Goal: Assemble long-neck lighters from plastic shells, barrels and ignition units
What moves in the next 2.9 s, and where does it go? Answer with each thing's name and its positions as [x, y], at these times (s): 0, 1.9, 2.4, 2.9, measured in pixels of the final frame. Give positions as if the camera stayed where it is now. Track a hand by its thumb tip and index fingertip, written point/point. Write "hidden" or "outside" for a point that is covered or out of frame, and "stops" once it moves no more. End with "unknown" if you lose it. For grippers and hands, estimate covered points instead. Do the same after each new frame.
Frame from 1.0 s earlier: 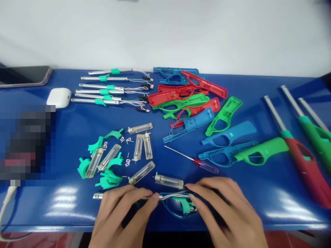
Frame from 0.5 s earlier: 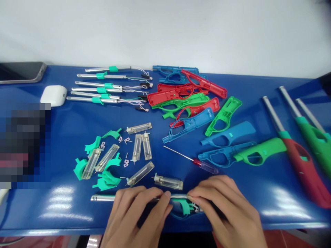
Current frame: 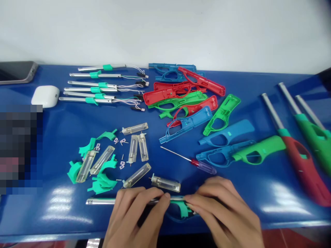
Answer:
partly assembled blue lighter with metal barrel: [172, 204] [171, 202] [165, 205] [163, 206]
right hand: [196, 200]/[187, 203] [197, 195]/[188, 199] [199, 199]/[189, 199] [178, 192]/[171, 187]

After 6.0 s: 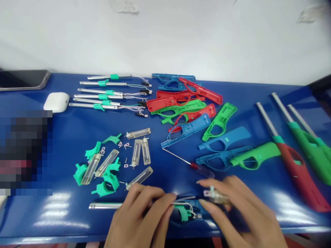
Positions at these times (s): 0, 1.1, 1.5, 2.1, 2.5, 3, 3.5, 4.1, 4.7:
clear plastic gas tank: [219, 198] [214, 206] [214, 206] [212, 206] [212, 207] [212, 206] [212, 206] [210, 206] [209, 208]
left hand: [161, 203]/[175, 195] [179, 206]/[190, 202] [183, 201]/[192, 203] [180, 203]/[190, 205] [178, 203]/[189, 203] [179, 205]/[190, 203] [179, 204]/[191, 202] [177, 212]/[188, 207] [179, 213]/[189, 203]
right hand: [206, 199]/[199, 184] [208, 204]/[208, 205] [206, 204]/[206, 207] [207, 205]/[207, 209] [207, 205]/[207, 209] [205, 205]/[204, 207] [206, 205]/[204, 206] [202, 206]/[203, 208] [200, 208]/[201, 209]

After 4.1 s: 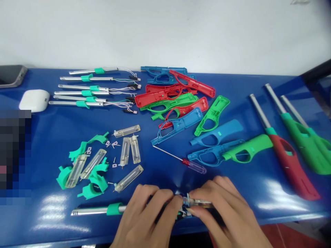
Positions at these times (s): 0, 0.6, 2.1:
clear plastic gas tank: [201, 203] [200, 205] [201, 211]
left hand: [167, 211]/[180, 204] [168, 213]/[180, 201] [172, 217]/[179, 214]

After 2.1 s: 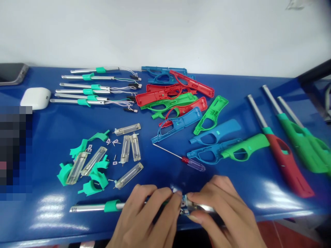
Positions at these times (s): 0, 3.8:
left hand: [171, 213]/[178, 211] [164, 211]/[185, 209]
right hand: [192, 204]/[190, 206] [210, 211]/[194, 202]

